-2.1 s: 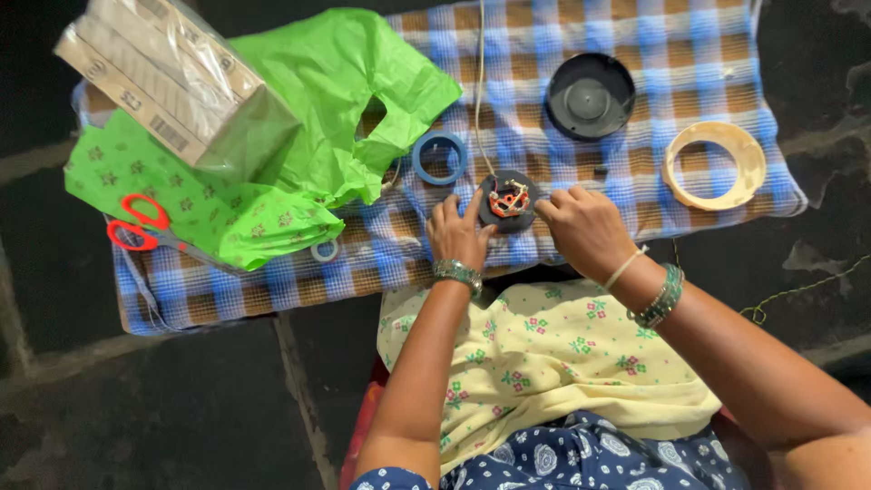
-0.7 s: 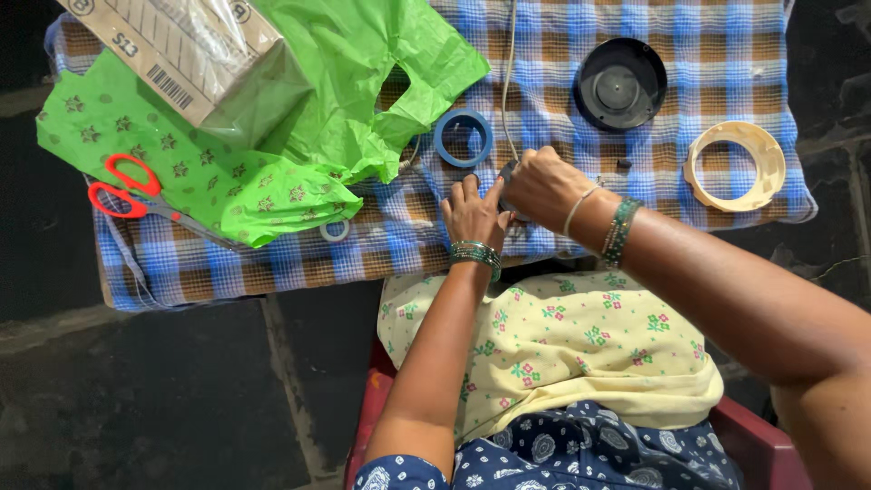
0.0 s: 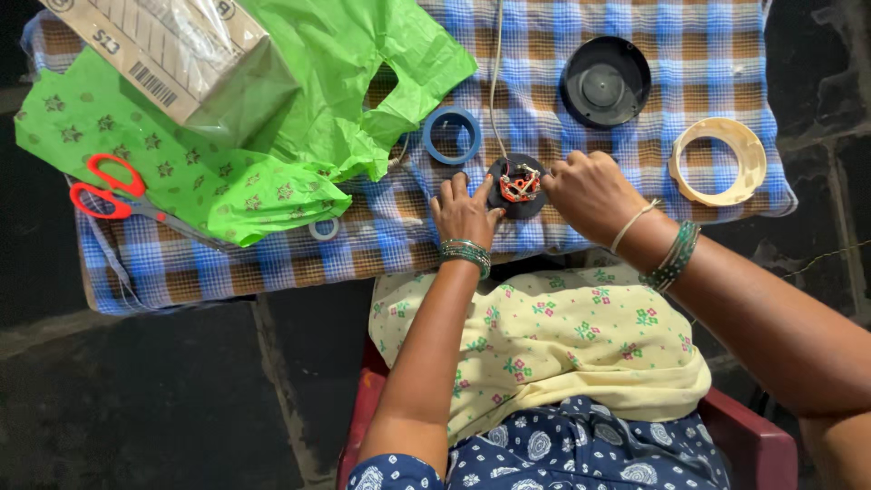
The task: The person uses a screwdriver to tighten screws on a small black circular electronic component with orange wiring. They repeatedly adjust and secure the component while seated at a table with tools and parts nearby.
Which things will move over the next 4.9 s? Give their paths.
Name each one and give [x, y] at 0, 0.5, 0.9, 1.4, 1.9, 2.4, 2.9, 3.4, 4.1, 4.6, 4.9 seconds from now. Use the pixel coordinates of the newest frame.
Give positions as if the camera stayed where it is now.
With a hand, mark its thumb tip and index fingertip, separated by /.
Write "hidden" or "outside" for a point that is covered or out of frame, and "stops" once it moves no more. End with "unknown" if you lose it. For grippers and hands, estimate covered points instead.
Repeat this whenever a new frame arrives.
right hand: [562, 192]/[563, 190] [555, 198]/[558, 199] [542, 199]/[552, 197] [528, 203]/[537, 206] [566, 189]/[577, 196] [562, 195]/[569, 199] [549, 194]/[564, 207] [562, 180]/[568, 194] [566, 184]/[564, 182] [563, 184]/[566, 185] [560, 183]/[574, 192]

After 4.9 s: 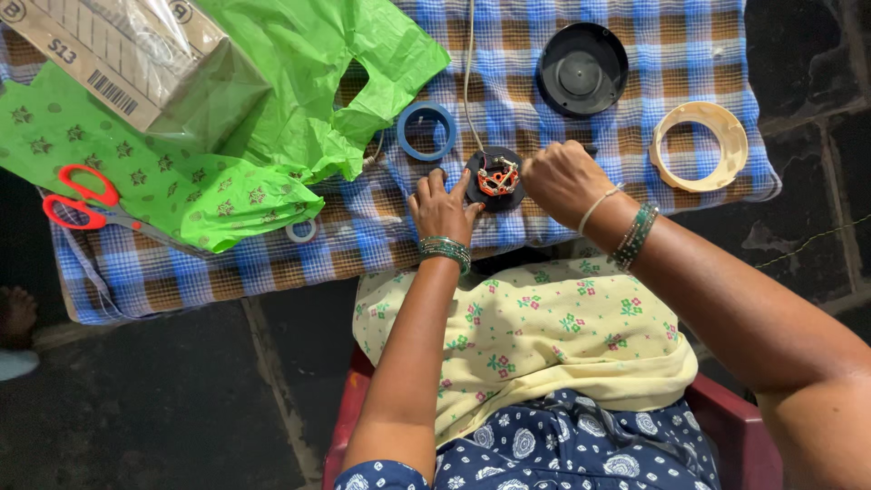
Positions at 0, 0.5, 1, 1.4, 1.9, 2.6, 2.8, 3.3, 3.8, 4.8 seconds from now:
small yellow-handled screwdriver: [516, 170] [533, 166] [596, 226] [600, 271] [674, 267] [630, 237] [608, 215] [537, 170] [522, 165] hidden
black round component with orange wiring: [495, 178] [497, 181] [506, 192] [512, 201] [512, 201] [494, 192] [494, 195] [493, 189] [492, 184] [490, 182]
left hand: [479, 210]/[466, 172] [479, 210]/[466, 173] [492, 209]/[481, 195] [566, 251]/[548, 275] [540, 227]/[537, 250] [491, 226]/[449, 174] [491, 225]/[450, 174] [495, 222]/[463, 174] stops
right hand: [541, 175]/[555, 184] [547, 169]/[556, 181] [606, 241]/[600, 220] [614, 287]/[608, 265] [681, 280]/[680, 259] [639, 248]/[638, 236] [614, 223]/[611, 211] [560, 179]/[558, 178] [543, 168]/[546, 170] [525, 167]/[539, 170]

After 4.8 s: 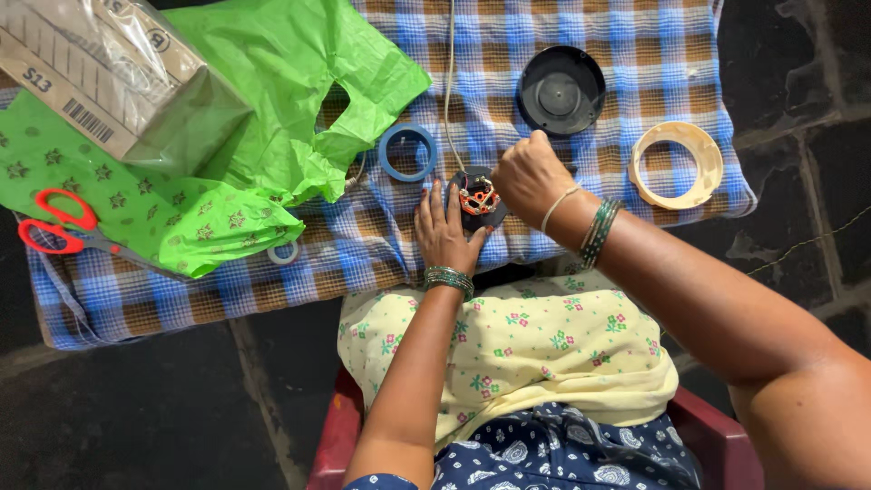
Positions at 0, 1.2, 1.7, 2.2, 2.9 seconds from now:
small yellow-handled screwdriver: hidden [665, 218] [643, 215] [599, 202] hidden
black round component with orange wiring: [478, 197] [578, 219] [571, 221] stops
left hand: [489, 231]/[452, 182] [554, 256]/[545, 196] [551, 258]/[536, 197] stops
right hand: [512, 182]/[526, 186] [681, 233]/[678, 216] [661, 223]/[653, 215] [615, 208]/[620, 208] [598, 205]/[608, 206]

